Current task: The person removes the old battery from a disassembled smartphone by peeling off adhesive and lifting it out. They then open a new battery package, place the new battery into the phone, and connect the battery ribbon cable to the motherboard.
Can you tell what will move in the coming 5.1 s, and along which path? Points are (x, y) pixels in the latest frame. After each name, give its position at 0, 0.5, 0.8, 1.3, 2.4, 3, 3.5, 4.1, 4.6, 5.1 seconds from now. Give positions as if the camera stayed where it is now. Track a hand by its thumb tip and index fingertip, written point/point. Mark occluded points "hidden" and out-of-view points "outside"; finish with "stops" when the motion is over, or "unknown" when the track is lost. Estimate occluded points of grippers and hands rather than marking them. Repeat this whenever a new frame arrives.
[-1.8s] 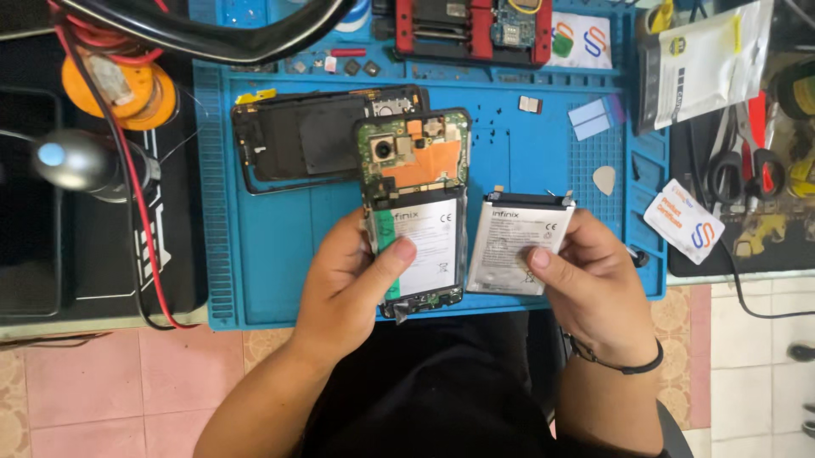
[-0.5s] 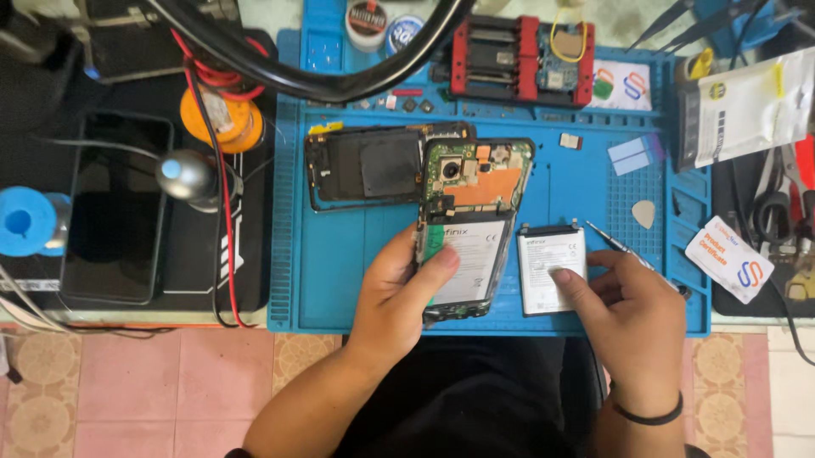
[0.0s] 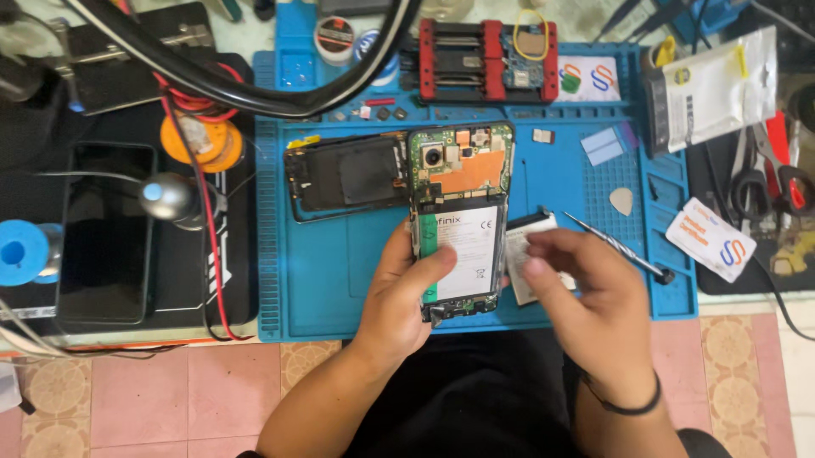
opened smartphone with exposed motherboard: (460, 220) (466, 228) (459, 232) (475, 214) (485, 218) (485, 218) (486, 219) (482, 221) (495, 248) (507, 254)
small black adhesive strip: (429, 195) (436, 204) (429, 209) hidden hidden hidden hidden hidden (465, 232) (479, 238)
left hand: (446, 253)/(456, 210) (454, 259)/(464, 224) (451, 264)/(461, 227) (471, 270)/(466, 222) (477, 273)/(470, 222) (478, 274)/(472, 222) (478, 276)/(473, 225) (472, 270)/(474, 226) (471, 283)/(485, 244) (465, 273)/(461, 225)
right hand: (530, 264)/(539, 235) (484, 264)/(492, 224) (517, 256)/(530, 221) (486, 262)/(530, 214) (475, 262)/(524, 219) (477, 253)/(527, 213) (478, 253)/(528, 212) (477, 263)/(524, 213) (471, 251)/(516, 165) (486, 251)/(520, 178)

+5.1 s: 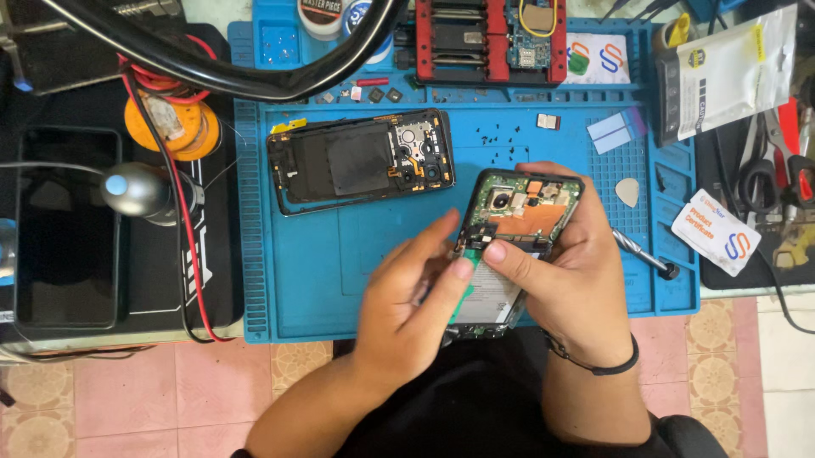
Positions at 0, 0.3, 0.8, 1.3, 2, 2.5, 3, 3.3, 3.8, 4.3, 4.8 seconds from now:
opened smartphone with exposed motherboard: (511, 252) (519, 257) (529, 263) (523, 266) (525, 266) (523, 265) (522, 266) (519, 266) (519, 271) (518, 273) (515, 275)
small black adhesive strip: (480, 234) (491, 240) (500, 245) (494, 249) (493, 253) (488, 251) (489, 252) (485, 251) (485, 255) stops
left hand: (465, 271)/(461, 219) (467, 260)/(466, 235) (476, 266)/(476, 244) (474, 268)/(472, 249) (479, 278)/(472, 252) (477, 270)/(464, 247) (479, 278)/(465, 253) stops
right hand: (489, 249)/(525, 169) (500, 256)/(535, 173) (505, 263)/(549, 177) (498, 267)/(541, 180) (492, 266)/(544, 178) (495, 266)/(539, 180) (494, 264)/(541, 182) (489, 265)/(538, 182) (489, 270)/(541, 187) (492, 272)/(534, 189) (490, 275)/(527, 189)

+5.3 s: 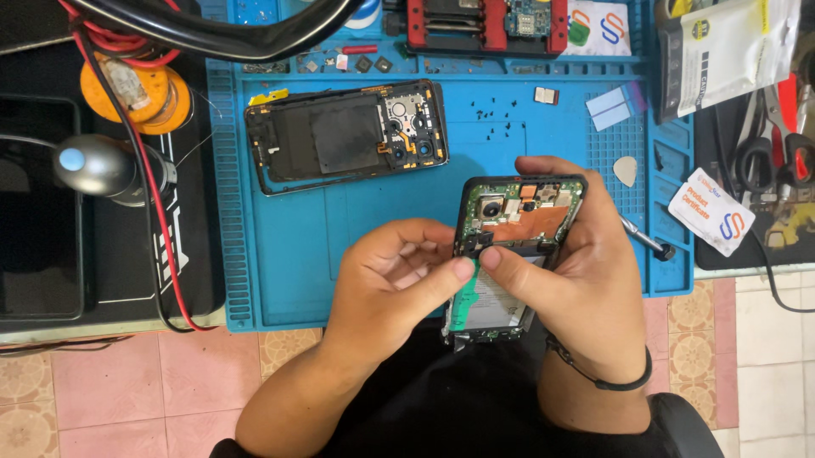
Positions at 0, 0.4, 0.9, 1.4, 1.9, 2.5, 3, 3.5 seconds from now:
opened smartphone with exposed motherboard: (511, 257) (510, 262) (504, 245) (512, 252) (520, 258) (531, 256) (531, 254) (535, 262)
small black adhesive strip: (476, 242) (471, 262) (461, 236) (352, 225) (356, 219) stops
left hand: (460, 270)/(457, 241) (460, 275)/(456, 248) (447, 255)/(445, 241) (329, 244)/(333, 222) (458, 260)/(456, 236) (480, 270)/(483, 252) (478, 262)/(483, 249) (484, 272)/(485, 255)
right hand: (485, 257)/(523, 167) (481, 269)/(526, 170) (477, 244)/(518, 160) (494, 248)/(523, 167) (496, 262)/(530, 167) (498, 264)/(552, 161) (501, 269)/(555, 140) (498, 273)/(558, 160)

